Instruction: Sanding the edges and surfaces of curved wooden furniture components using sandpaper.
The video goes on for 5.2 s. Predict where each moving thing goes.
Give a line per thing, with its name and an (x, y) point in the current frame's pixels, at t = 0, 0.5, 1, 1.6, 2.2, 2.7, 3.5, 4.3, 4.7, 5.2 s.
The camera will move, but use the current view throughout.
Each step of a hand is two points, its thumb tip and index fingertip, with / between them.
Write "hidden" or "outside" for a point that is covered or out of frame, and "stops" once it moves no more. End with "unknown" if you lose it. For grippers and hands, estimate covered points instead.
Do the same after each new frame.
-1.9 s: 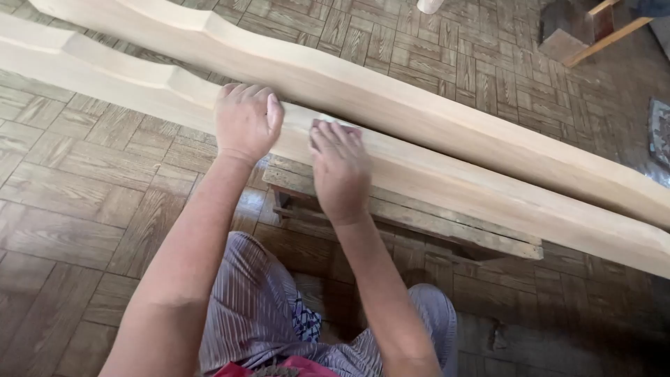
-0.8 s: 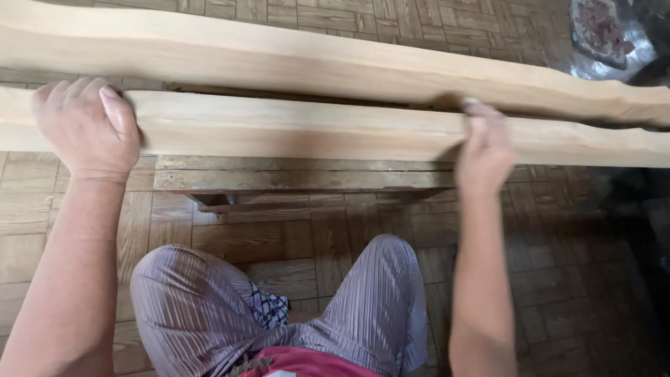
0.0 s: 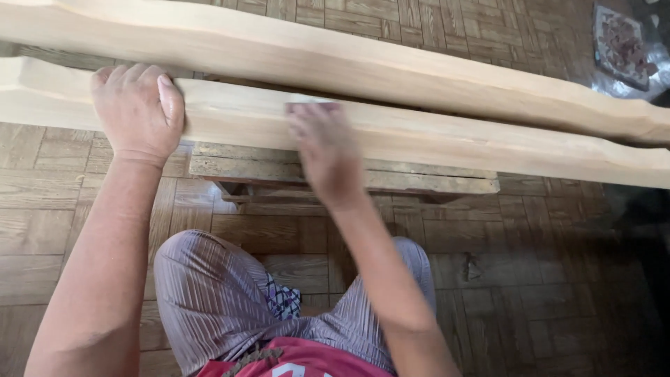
folded piece of reddish sandpaper: (314, 107) (504, 125) (475, 114) (477, 121) (461, 129) (243, 80) (420, 113) (524, 117) (380, 98) (563, 121)
long pale wooden plank with scalloped edge: (343, 130) (321, 129) (332, 125) (334, 127) (301, 133) (292, 134) (290, 132) (324, 126) (330, 123) (333, 125)
left hand: (165, 81)/(161, 101) (163, 79)/(162, 102) (165, 75)/(163, 96) (165, 75)/(164, 98) (159, 70)/(170, 99) (165, 78)/(164, 95) (170, 82)/(171, 91) (165, 85)/(171, 90) (160, 76)/(166, 98) (160, 78)/(168, 97)
right hand: (299, 122)/(288, 122) (507, 134)/(500, 125) (475, 129)/(465, 108) (462, 138)/(473, 122) (454, 143)/(450, 122) (237, 92)/(228, 82) (413, 114)/(416, 118) (521, 114)/(518, 122) (373, 112)/(365, 104) (562, 118)/(564, 133)

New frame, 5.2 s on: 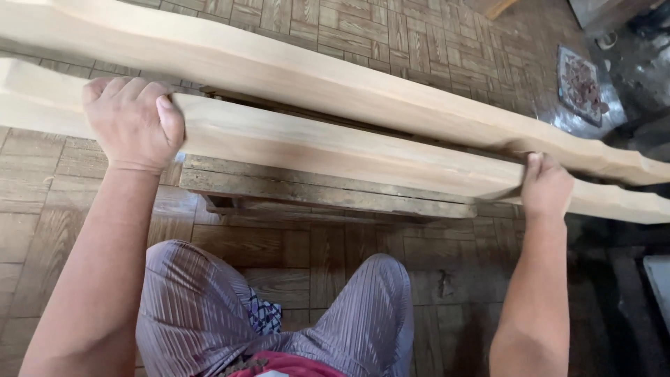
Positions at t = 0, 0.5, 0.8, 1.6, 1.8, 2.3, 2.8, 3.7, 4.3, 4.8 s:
folded piece of reddish sandpaper: (535, 157) (351, 123) (222, 91) (410, 133) (340, 137) (549, 159) (404, 129) (470, 148) (516, 160) (466, 157)
long pale wooden plank with scalloped edge: (330, 150) (296, 150) (304, 154) (297, 146) (318, 144) (339, 146) (336, 148) (333, 150) (342, 149) (353, 153)
left hand: (161, 95)/(166, 112) (167, 94)/(173, 97) (170, 97)/(167, 103) (163, 95)/(174, 87) (158, 97)/(171, 106) (162, 98)/(167, 96) (158, 97)/(166, 100) (155, 99)/(160, 108) (160, 99)/(167, 96) (158, 97)/(159, 93)
right hand: (534, 154)/(536, 168) (355, 130)/(345, 119) (212, 102)/(210, 91) (412, 148)/(405, 129) (334, 162)/(329, 145) (551, 157)/(548, 167) (401, 131)/(395, 130) (471, 166)/(465, 149) (513, 173)/(508, 162) (450, 174)/(459, 160)

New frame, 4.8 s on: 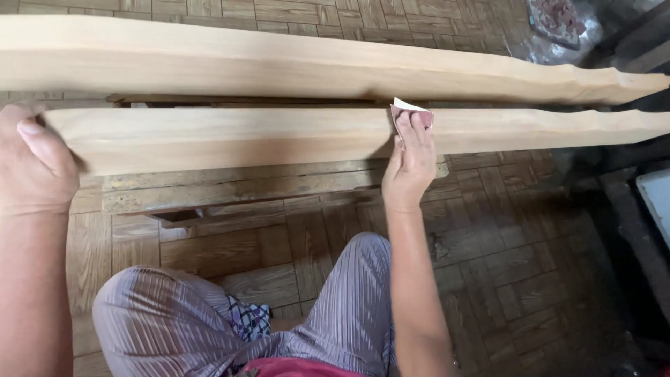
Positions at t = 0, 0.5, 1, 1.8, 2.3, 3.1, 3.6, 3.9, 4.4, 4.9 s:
folded piece of reddish sandpaper: (412, 115) (559, 112) (400, 106) (466, 122) (152, 120) outside (279, 107) (215, 107) (245, 107) (148, 113)
long pale wooden plank with scalloped edge: (288, 136) (291, 136) (266, 136) (249, 143) (251, 153) (248, 130) (267, 137) (276, 136) (298, 137) (284, 139)
left hand: (30, 120)/(39, 114) (32, 128)/(41, 113) (26, 123)/(60, 137) (49, 122)/(60, 117) (121, 119)/(93, 85) outside (283, 136)/(307, 106) (234, 124)/(251, 105) (273, 115)/(258, 133) (443, 118)/(423, 128)
right hand: (400, 137)/(405, 120) (566, 121)/(553, 111) (389, 134)/(404, 114) (461, 127)/(467, 116) (175, 127)/(152, 117) (401, 107)/(399, 101) (409, 114)/(411, 118) (412, 115)/(416, 108) (482, 115)/(471, 100) (485, 113)/(472, 100)

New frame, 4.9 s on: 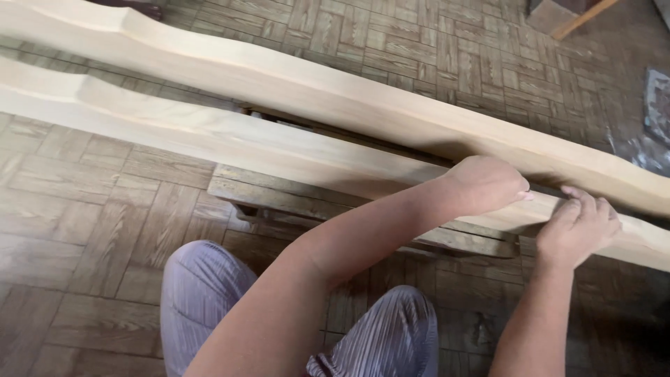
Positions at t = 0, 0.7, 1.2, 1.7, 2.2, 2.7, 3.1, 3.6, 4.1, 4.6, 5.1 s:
folded piece of reddish sandpaper: (272, 122) (151, 98) (299, 145) (96, 85) (276, 148) (174, 99) (379, 163) (123, 91) (235, 120) (191, 113) (84, 81)
long pale wooden plank with scalloped edge: (361, 171) (343, 161) (346, 164) (338, 156) (350, 160) (343, 157) (340, 158) (341, 158) (341, 153) (328, 150) (322, 152)
left hand: (528, 197)/(503, 200) (186, 97)/(187, 105) (311, 156)/(312, 144) (127, 107)/(122, 80) (287, 172)/(302, 153) (188, 115)/(199, 88) (389, 184)/(398, 170) (155, 117)/(145, 81) (233, 143)/(257, 125) (218, 142)/(211, 110) (108, 94)/(105, 72)
right hand: (576, 205)/(563, 188) (496, 186)/(486, 170) (485, 188)/(478, 183) (486, 187)/(476, 180) (487, 187)/(478, 182) (485, 185)/(474, 181) (485, 187)/(476, 175) (487, 187)/(478, 179) (491, 177)/(483, 174) (490, 179)/(484, 175) (483, 188)/(478, 195)

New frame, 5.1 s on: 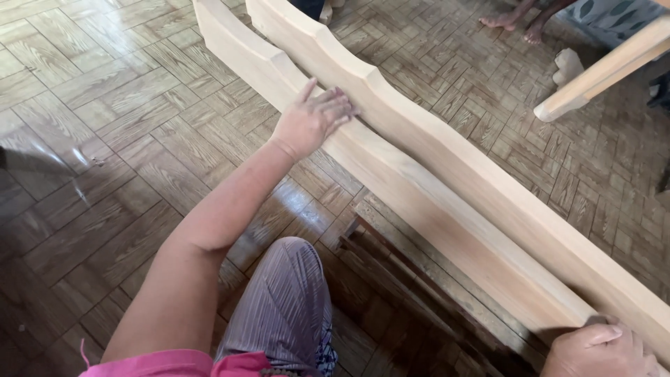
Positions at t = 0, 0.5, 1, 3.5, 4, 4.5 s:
folded piece of reddish sandpaper: (337, 104) (327, 99) (292, 52) outside (270, 37) (337, 92)
left hand: (346, 118)/(351, 104) (333, 106)/(336, 93) (308, 68)/(304, 54) (220, 4)/(215, 4) (282, 41)/(287, 41) (350, 104)/(349, 92)
right hand: (615, 332)/(603, 336) (612, 334)/(592, 330) (617, 330)/(597, 316) unknown

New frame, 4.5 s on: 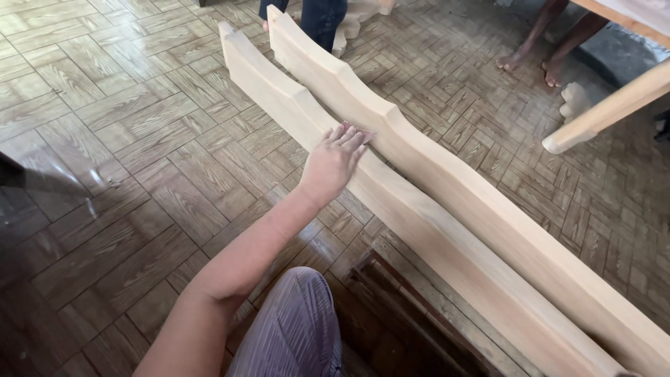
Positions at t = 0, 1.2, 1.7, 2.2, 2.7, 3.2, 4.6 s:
folded piece of reddish sandpaper: (356, 136) (368, 170) (470, 252) (446, 240) (461, 262) outside (519, 280)
long pale wooden plank with scalloped edge: hidden (476, 278) (509, 320) (509, 320) (516, 316) (512, 307) (538, 324)
left hand: (369, 149)/(367, 135) (369, 182)/(394, 163) (473, 274)/(466, 268) (437, 190)/(434, 194) (420, 177)/(394, 189) (413, 180)/(395, 189) (405, 186)/(390, 194)

